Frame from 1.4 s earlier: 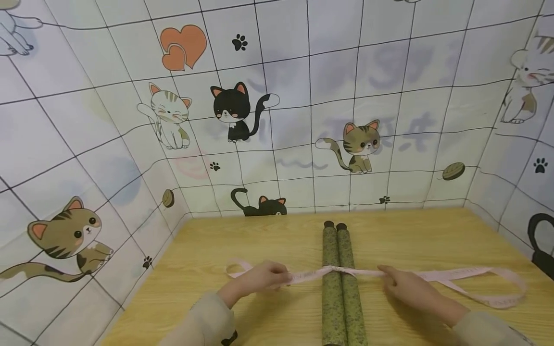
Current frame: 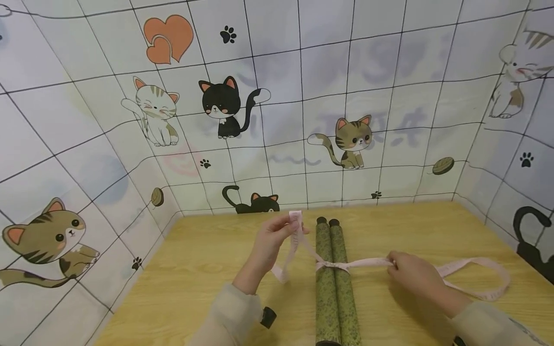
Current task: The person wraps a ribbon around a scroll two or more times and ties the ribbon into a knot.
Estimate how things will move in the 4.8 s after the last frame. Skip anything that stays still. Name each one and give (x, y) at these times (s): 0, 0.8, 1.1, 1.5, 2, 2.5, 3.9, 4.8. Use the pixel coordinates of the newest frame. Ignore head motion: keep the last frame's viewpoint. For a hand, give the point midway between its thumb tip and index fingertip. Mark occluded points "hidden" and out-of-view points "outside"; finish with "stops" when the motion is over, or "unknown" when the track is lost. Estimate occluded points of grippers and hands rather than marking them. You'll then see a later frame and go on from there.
pink printed ribbon: (338, 265) (338, 265) (339, 265) (338, 265) (337, 264) (334, 264) (312, 260) (311, 261)
left hand: (305, 221) (299, 222) (297, 221) (296, 220) (296, 221) (297, 224) (298, 216) (302, 233)
right hand: (392, 266) (400, 267) (440, 267) (477, 255) (457, 203) (362, 171) (310, 209) (304, 225)

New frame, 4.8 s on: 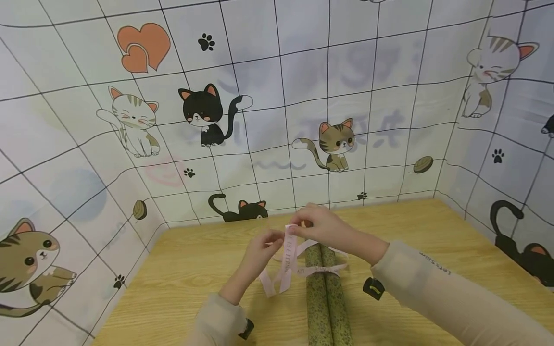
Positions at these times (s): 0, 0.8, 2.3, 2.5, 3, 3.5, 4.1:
pink printed ribbon: (299, 267) (298, 268) (289, 267) (291, 271) (299, 277) stops
left hand: (290, 239) (276, 258) (251, 271) (275, 300) (329, 328) unknown
right hand: (291, 232) (291, 237) (288, 239) (289, 239) (290, 242) (292, 247) (302, 263)

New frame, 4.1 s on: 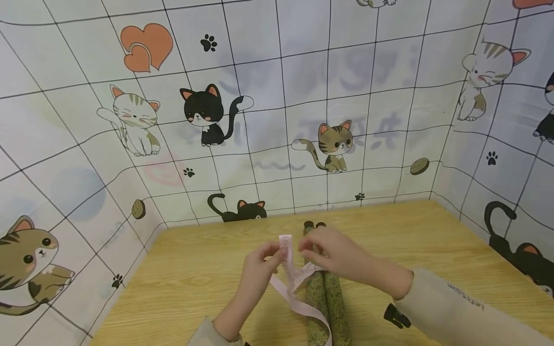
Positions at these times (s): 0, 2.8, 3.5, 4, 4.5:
pink printed ribbon: (298, 279) (317, 272) stops
left hand: (292, 249) (276, 248) (274, 250) stops
right hand: (301, 260) (450, 262) (352, 295) (349, 296) (353, 285)

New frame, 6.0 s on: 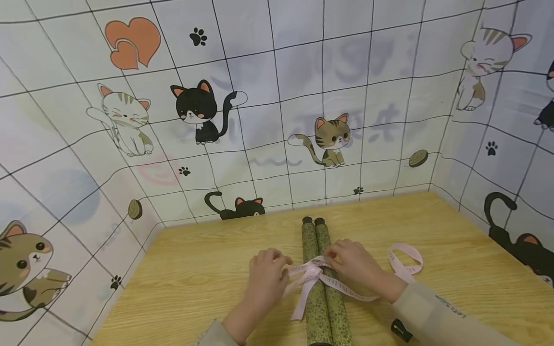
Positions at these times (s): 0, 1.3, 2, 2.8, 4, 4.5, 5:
pink printed ribbon: (313, 270) (333, 278) (332, 270) (322, 261) stops
left hand: (291, 269) (334, 277) (331, 264) (326, 258) (322, 258) stops

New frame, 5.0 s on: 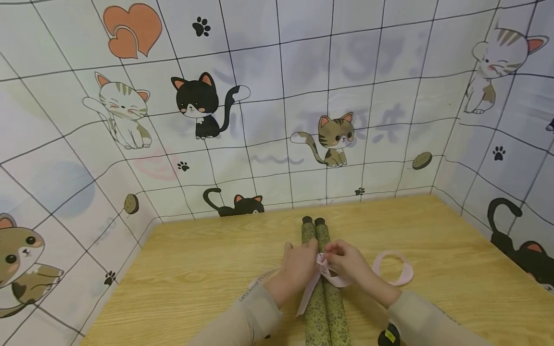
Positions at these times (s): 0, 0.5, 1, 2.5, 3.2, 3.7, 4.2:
left hand: (319, 256) (323, 259) (321, 260) (291, 266) (266, 267) (256, 272) (248, 270)
right hand: (329, 253) (333, 245) (333, 249) (361, 244) (370, 247) (370, 252) (377, 261)

